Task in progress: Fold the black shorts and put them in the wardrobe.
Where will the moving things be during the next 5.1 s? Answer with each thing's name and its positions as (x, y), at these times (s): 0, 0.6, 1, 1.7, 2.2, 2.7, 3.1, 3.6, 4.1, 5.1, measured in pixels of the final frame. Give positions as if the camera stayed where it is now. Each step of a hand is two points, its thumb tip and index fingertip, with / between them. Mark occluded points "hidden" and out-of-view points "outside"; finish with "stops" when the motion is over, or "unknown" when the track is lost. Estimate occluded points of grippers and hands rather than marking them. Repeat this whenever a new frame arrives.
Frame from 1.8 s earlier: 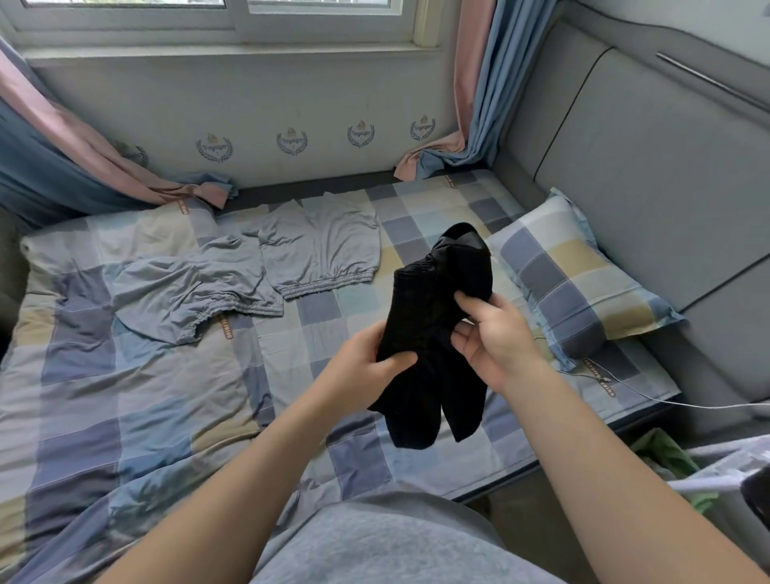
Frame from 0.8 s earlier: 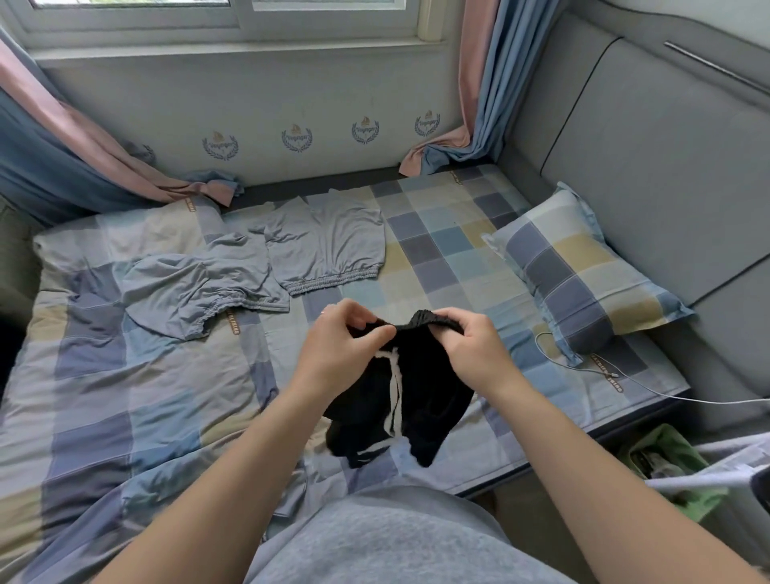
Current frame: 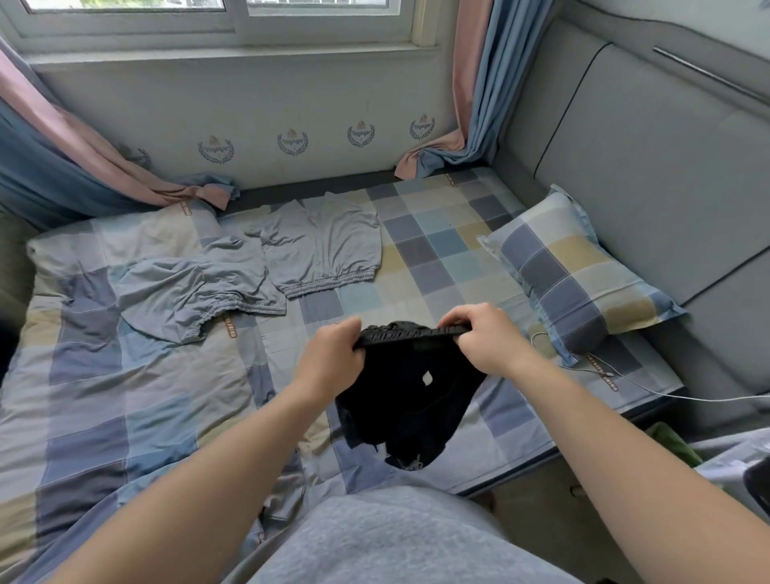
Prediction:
black drawstring shorts: (407, 391) (381, 396) (395, 385) (378, 349) (381, 368) (374, 358) (383, 382) (406, 303) (405, 321) (424, 453)
left hand: (350, 349)/(346, 346) (292, 370)/(305, 372) (322, 340)/(335, 331) (299, 305)/(305, 318) (374, 306)/(379, 295) (361, 333)/(367, 305) (350, 350)/(354, 333) (355, 293)/(359, 278) (382, 360)/(384, 343) (406, 499)/(411, 491)
right hand: (467, 335)/(436, 329) (480, 357)/(460, 344) (471, 312)/(452, 322) (451, 302)/(460, 315) (398, 303)/(389, 303) (414, 307)/(434, 262) (399, 345)/(393, 335) (412, 276)/(411, 263) (441, 341)/(433, 328) (454, 491)/(458, 485)

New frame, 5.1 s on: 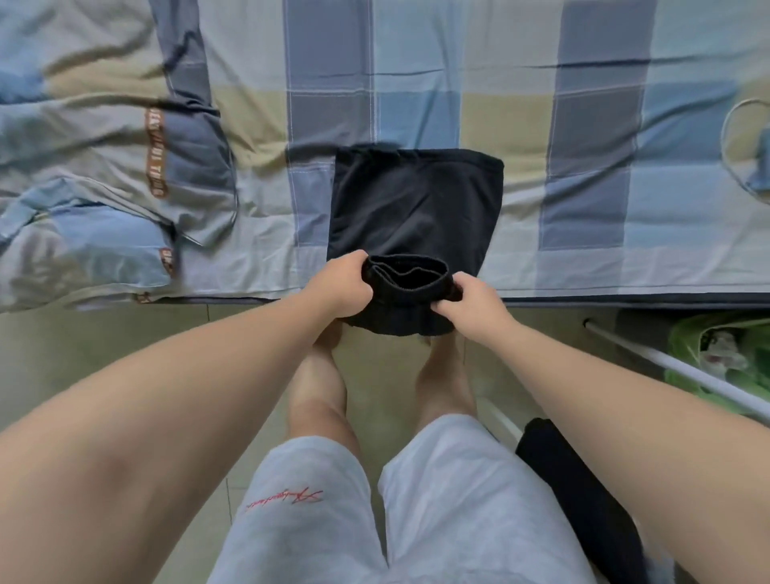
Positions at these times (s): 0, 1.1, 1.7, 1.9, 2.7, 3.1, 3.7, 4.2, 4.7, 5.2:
black drawstring shorts: (413, 235) (417, 214) (380, 305) (376, 369) hidden hidden outside outside outside outside
left hand: (358, 286)/(368, 279) (389, 209)/(351, 213) (343, 261)/(315, 259) (339, 291)/(323, 279) unknown
right hand: (433, 302)/(442, 299) (437, 222)/(466, 219) (442, 297)/(443, 300) (467, 372)/(471, 358) outside outside outside outside outside outside

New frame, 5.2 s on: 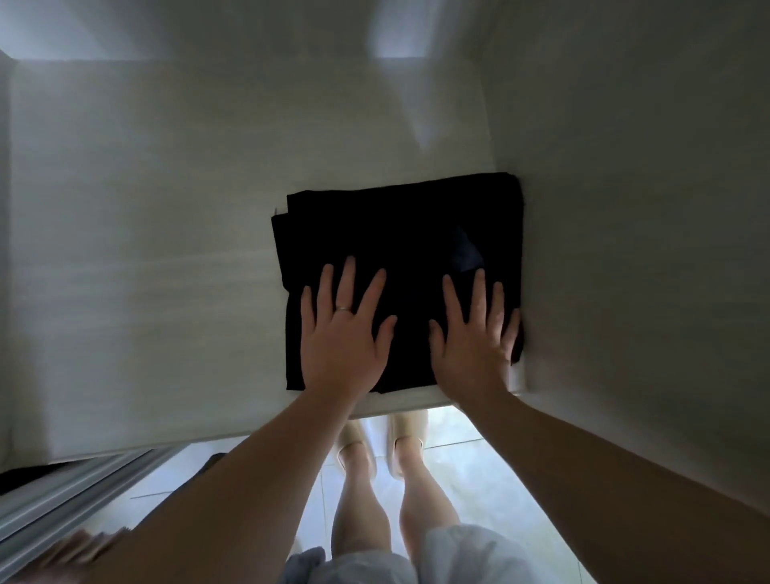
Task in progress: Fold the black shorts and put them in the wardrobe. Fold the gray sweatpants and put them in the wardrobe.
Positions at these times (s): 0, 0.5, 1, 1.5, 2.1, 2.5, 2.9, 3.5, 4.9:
black drawstring shorts: (403, 279) (387, 151) (387, 137) (399, 163) (399, 163) (399, 163) (399, 163) hidden hidden
left hand: (387, 316)/(373, 273) (375, 177)/(364, 138) (367, 167)/(354, 132) (392, 410)/(378, 362) outside/(363, 532) outside outside outside outside
right hand: (436, 324)/(451, 282) (417, 194)/(436, 155) (416, 185)/(438, 146) (402, 386)/(416, 334) (457, 552)/(441, 474) outside outside outside outside

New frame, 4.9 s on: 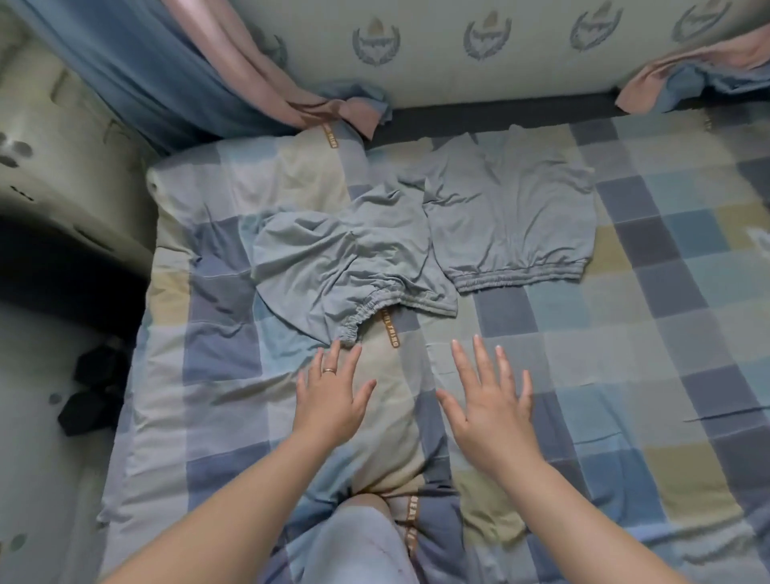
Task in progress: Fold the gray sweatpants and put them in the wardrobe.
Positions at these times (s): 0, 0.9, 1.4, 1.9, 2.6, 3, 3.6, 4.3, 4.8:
gray sweat shorts with cream drawstring: (355, 265) (348, 271) (354, 269) (369, 286) (422, 408) (555, 544) outside outside outside
left hand: (370, 377)/(355, 343) (282, 253)/(264, 243) (274, 255)/(274, 251) (332, 350)/(331, 341) (422, 508)/(425, 490) outside outside unknown
right hand: (440, 388)/(456, 339) (289, 239)/(296, 226) (303, 251)/(305, 249) (362, 326)/(356, 323) (511, 511)/(507, 493) outside outside unknown

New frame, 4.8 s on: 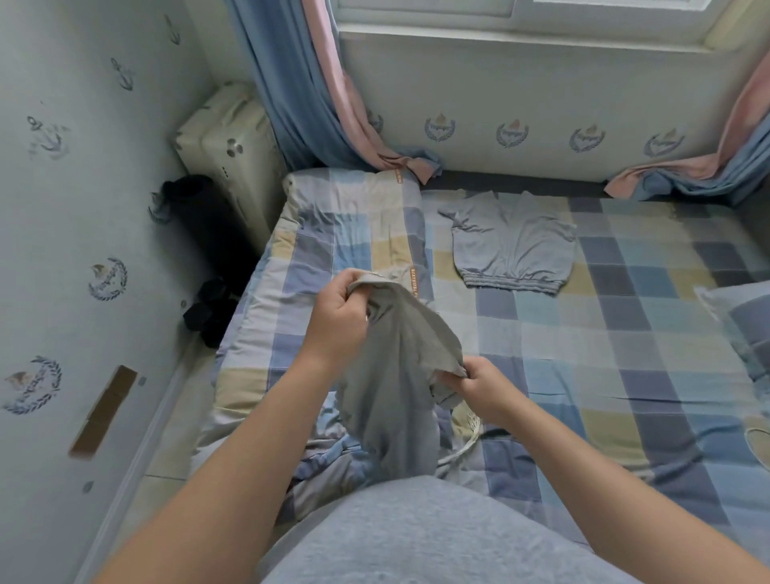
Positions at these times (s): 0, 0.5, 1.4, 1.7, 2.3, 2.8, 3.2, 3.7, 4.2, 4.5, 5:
gray sweat shorts with cream drawstring: (397, 373) (454, 382) (393, 398) (424, 397) (414, 392) (397, 387) (420, 386) (394, 411) (390, 425) (429, 418) (447, 395)
left hand: (365, 283)/(382, 286) (444, 399)/(441, 376) (403, 307)/(412, 320) (406, 347)/(407, 342) (394, 342)/(404, 347) (375, 318)/(389, 329) (418, 407)/(413, 376) (400, 364)/(394, 366) (400, 387)/(393, 390) (373, 408)/(364, 399) (433, 392)/(433, 380)
right hand: (436, 373)/(436, 386) (440, 302)/(448, 323) (393, 398)/(395, 373) (432, 350)/(425, 345) (425, 349)/(440, 310) (430, 369)/(423, 351) (434, 320)/(433, 305) (486, 345)/(495, 337) (423, 371)/(411, 371) (462, 345)/(455, 345) (462, 325)/(456, 321)

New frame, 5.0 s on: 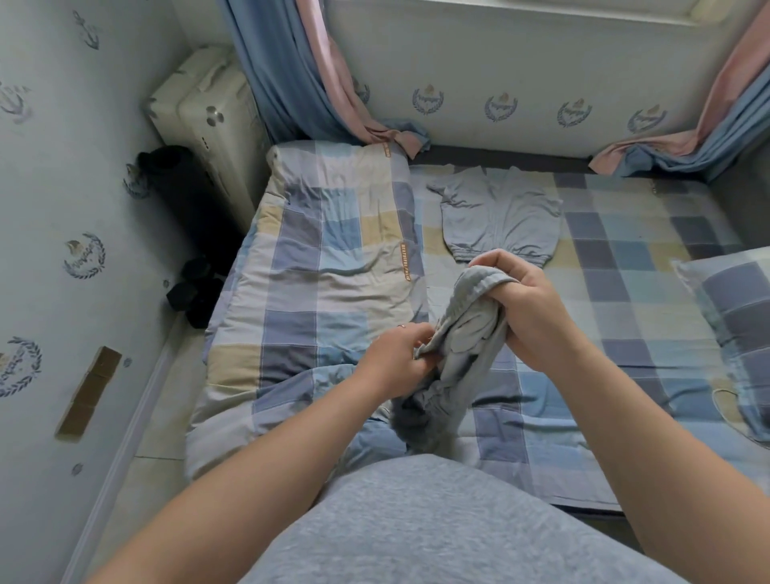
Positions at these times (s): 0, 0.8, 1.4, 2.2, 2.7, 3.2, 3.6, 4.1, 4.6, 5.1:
gray sweat shorts with cream drawstring: (455, 355) (404, 389) (408, 377) (386, 183) (363, 34) outside outside outside outside (368, 87)
left hand: (438, 355)/(437, 344) (270, 379)/(272, 369) (246, 336)/(257, 338) (158, 61)/(174, 45) outside outside outside outside outside outside
right hand: (473, 284)/(468, 278) (540, 354)/(543, 359) (577, 333)/(565, 327) (607, 64)/(599, 43) outside outside outside unknown

